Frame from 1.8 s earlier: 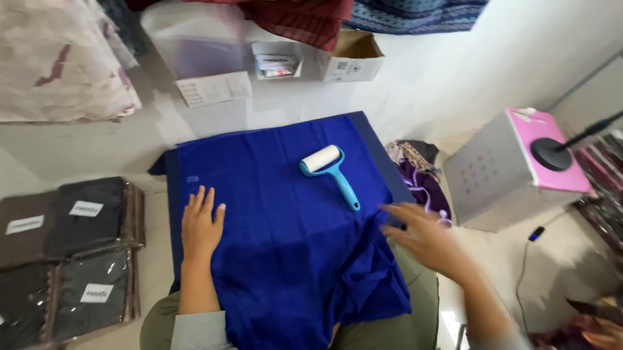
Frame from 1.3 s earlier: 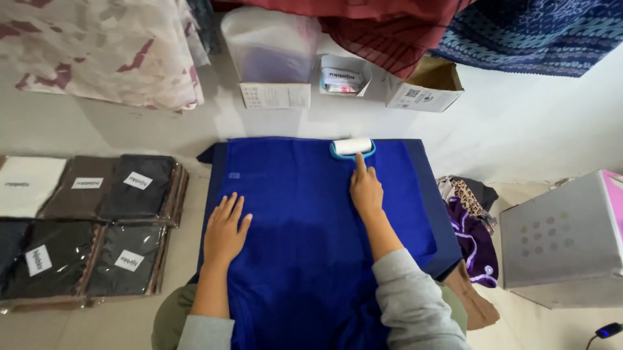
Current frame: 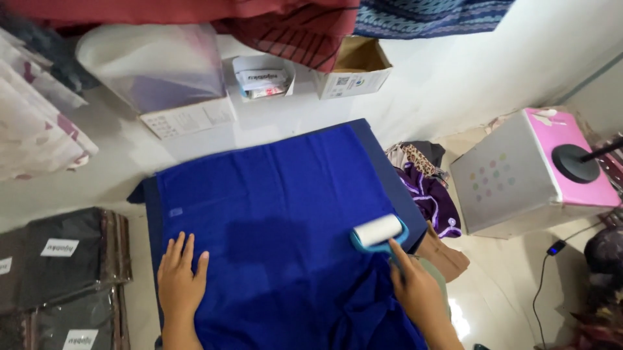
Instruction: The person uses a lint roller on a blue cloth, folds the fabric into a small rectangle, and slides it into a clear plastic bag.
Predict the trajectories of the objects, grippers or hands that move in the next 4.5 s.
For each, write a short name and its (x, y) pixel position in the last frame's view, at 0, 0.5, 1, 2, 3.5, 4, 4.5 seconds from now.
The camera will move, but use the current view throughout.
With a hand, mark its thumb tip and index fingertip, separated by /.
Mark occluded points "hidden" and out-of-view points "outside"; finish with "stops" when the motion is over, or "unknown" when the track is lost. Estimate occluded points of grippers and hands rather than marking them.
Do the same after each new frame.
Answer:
blue lint roller with white roll: (386, 243) (349, 130) (392, 229) (309, 269) (254, 257) (415, 203) (372, 76)
left hand: (205, 254)/(191, 236) (206, 250)/(191, 232) (206, 250)/(191, 234) (197, 247)/(185, 231) (203, 263)/(194, 244) (205, 262)/(195, 242) (205, 267)/(193, 247)
right hand: (393, 270)/(390, 241) (353, 142)/(353, 129) (401, 250)/(397, 224) (335, 282)/(322, 258) (268, 257)/(250, 254) (437, 204)/(414, 194) (387, 76)/(394, 50)

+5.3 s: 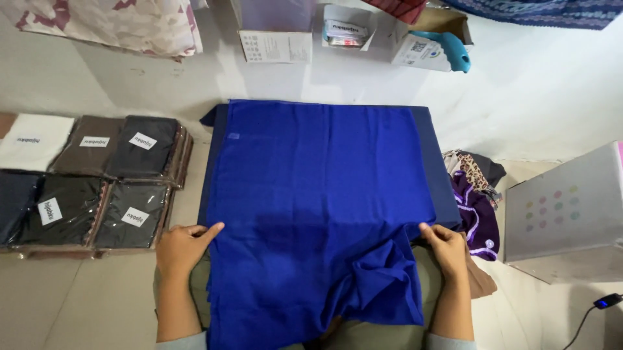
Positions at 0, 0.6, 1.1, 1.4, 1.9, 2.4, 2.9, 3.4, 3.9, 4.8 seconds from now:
blue lint roller with white roll: (443, 42) (443, 42) (443, 42) (443, 42) (443, 42) (443, 42) (443, 42) (443, 42) (359, 146) (298, 221)
royal blue cloth: (319, 219) (324, 212) (318, 190) (316, 189) (319, 187) (319, 189) (323, 210) (316, 201) stops
left hand: (222, 223)/(206, 231) (214, 201)/(212, 208) (228, 101)/(225, 106) (233, 118)/(227, 120) (236, 106)/(229, 106) (230, 127)/(219, 120) (221, 203)/(223, 195) (220, 188)/(218, 182) (221, 188)/(219, 180) (220, 194)/(210, 172)
right hand: (421, 227)/(424, 237) (457, 195)/(454, 198) (423, 109)/(420, 114) (416, 114)/(413, 124) (419, 117)/(421, 126) (420, 142)/(431, 150) (442, 203)/(437, 224) (452, 41)/(484, 25) (372, 175)/(380, 174) (311, 246)/(303, 229)

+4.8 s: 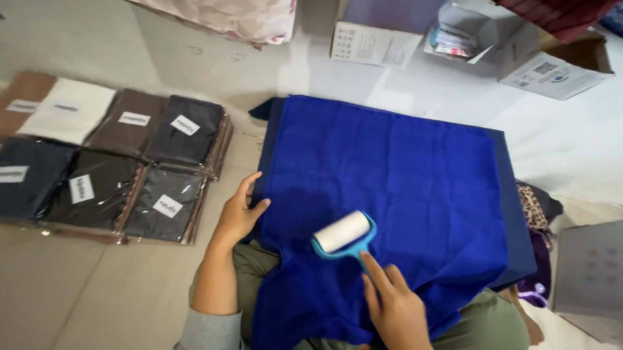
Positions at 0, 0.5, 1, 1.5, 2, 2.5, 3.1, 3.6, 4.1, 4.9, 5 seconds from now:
blue lint roller with white roll: (353, 247) (315, 113) (386, 246) (361, 117) (410, 250) (389, 123) (450, 259) (435, 134) (489, 264) (496, 256) (499, 277)
left hand: (268, 202)/(258, 175) (267, 201)/(271, 189) (266, 203)/(272, 189) (267, 202)/(270, 189) (268, 202)/(272, 189) (267, 206)/(271, 190) stops
right hand: (365, 278)/(359, 257) (319, 131)/(319, 115) (396, 280)/(399, 254) (361, 135)/(365, 120) (418, 283)/(418, 259) (391, 141)/(395, 126) (456, 292)/(463, 267) (438, 151)/(443, 136) (493, 299)/(504, 274) (498, 289)/(511, 268) (502, 314)/(515, 290)

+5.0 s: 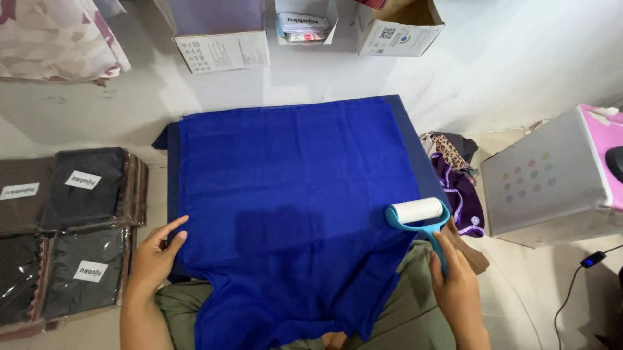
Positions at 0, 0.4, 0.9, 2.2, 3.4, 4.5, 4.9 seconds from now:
blue lint roller with white roll: (425, 226) (396, 129) (289, 204) (430, 11) (431, 29) stops
royal blue cloth: (297, 219) (297, 219) (297, 219) (297, 219) (307, 221) (295, 184) (301, 183)
left hand: (184, 232)/(186, 217) (187, 233)/(188, 218) (186, 229)/(187, 214) (175, 229)/(168, 219) (178, 275)/(172, 271) (185, 133)/(182, 130) (157, 157)/(141, 149)
right hand: (432, 257)/(436, 233) (404, 146)/(405, 132) (310, 225)/(298, 213) (444, 40)/(457, 13) (427, 225)/(426, 227) (388, 105)/(394, 108) (482, 9)/(465, 22)

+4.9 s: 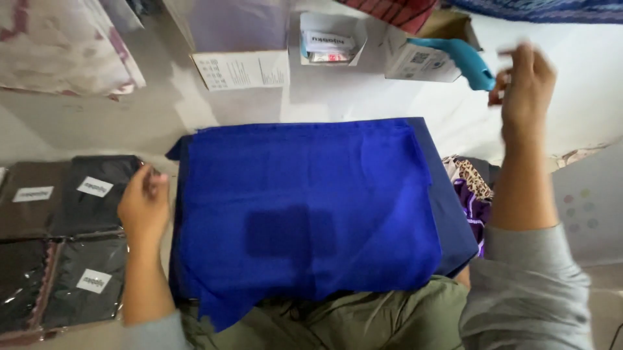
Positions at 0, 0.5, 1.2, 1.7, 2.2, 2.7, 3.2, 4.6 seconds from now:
blue lint roller with white roll: (458, 52) (466, 54) (207, 150) (306, 279) (264, 144) (353, 266) (322, 151) (424, 237)
left hand: (164, 178)/(149, 168) (190, 231)/(187, 217) (192, 230)/(187, 219) (203, 225)/(193, 208) (229, 222)/(219, 201) (230, 222)/(219, 200) (228, 223)/(218, 201) (221, 227)/(212, 205)
right hand: (522, 41)/(500, 53) (461, 101)/(479, 67) (207, 174)/(201, 154) (309, 324)/(308, 289) (264, 166)/(262, 146) (357, 308)/(354, 277) (325, 175)/(326, 155) (427, 265)/(432, 245)

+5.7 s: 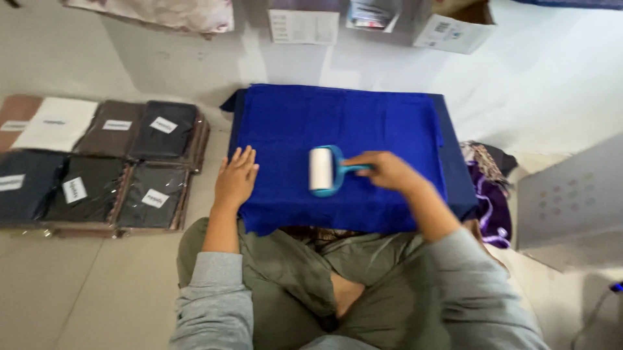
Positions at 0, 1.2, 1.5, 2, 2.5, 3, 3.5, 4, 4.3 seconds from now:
blue lint roller with white roll: (338, 169) (465, 21) (465, 21) (465, 21) (465, 21) (465, 21) (465, 21) (465, 5) outside
royal blue cloth: (343, 157) (343, 157) (333, 166) (336, 155) (338, 156) (344, 116) (340, 133) (345, 135) (345, 135)
left hand: (257, 165)/(254, 151) (256, 165)/(254, 151) (228, 180)/(217, 188) (248, 198)/(232, 209) (237, 153)/(225, 156) (239, 100)/(229, 112) (248, 145)/(235, 145) (270, 153)/(268, 142) (268, 151)/(266, 140)
right hand: (355, 174)/(342, 165) (496, 76)/(487, 67) (454, 208)/(448, 218) (432, 202)/(437, 206) (454, 161)/(455, 171) (469, 113)/(479, 117) (437, 147)/(455, 147) (477, 14)/(480, 7) (493, 25)/(508, 10)

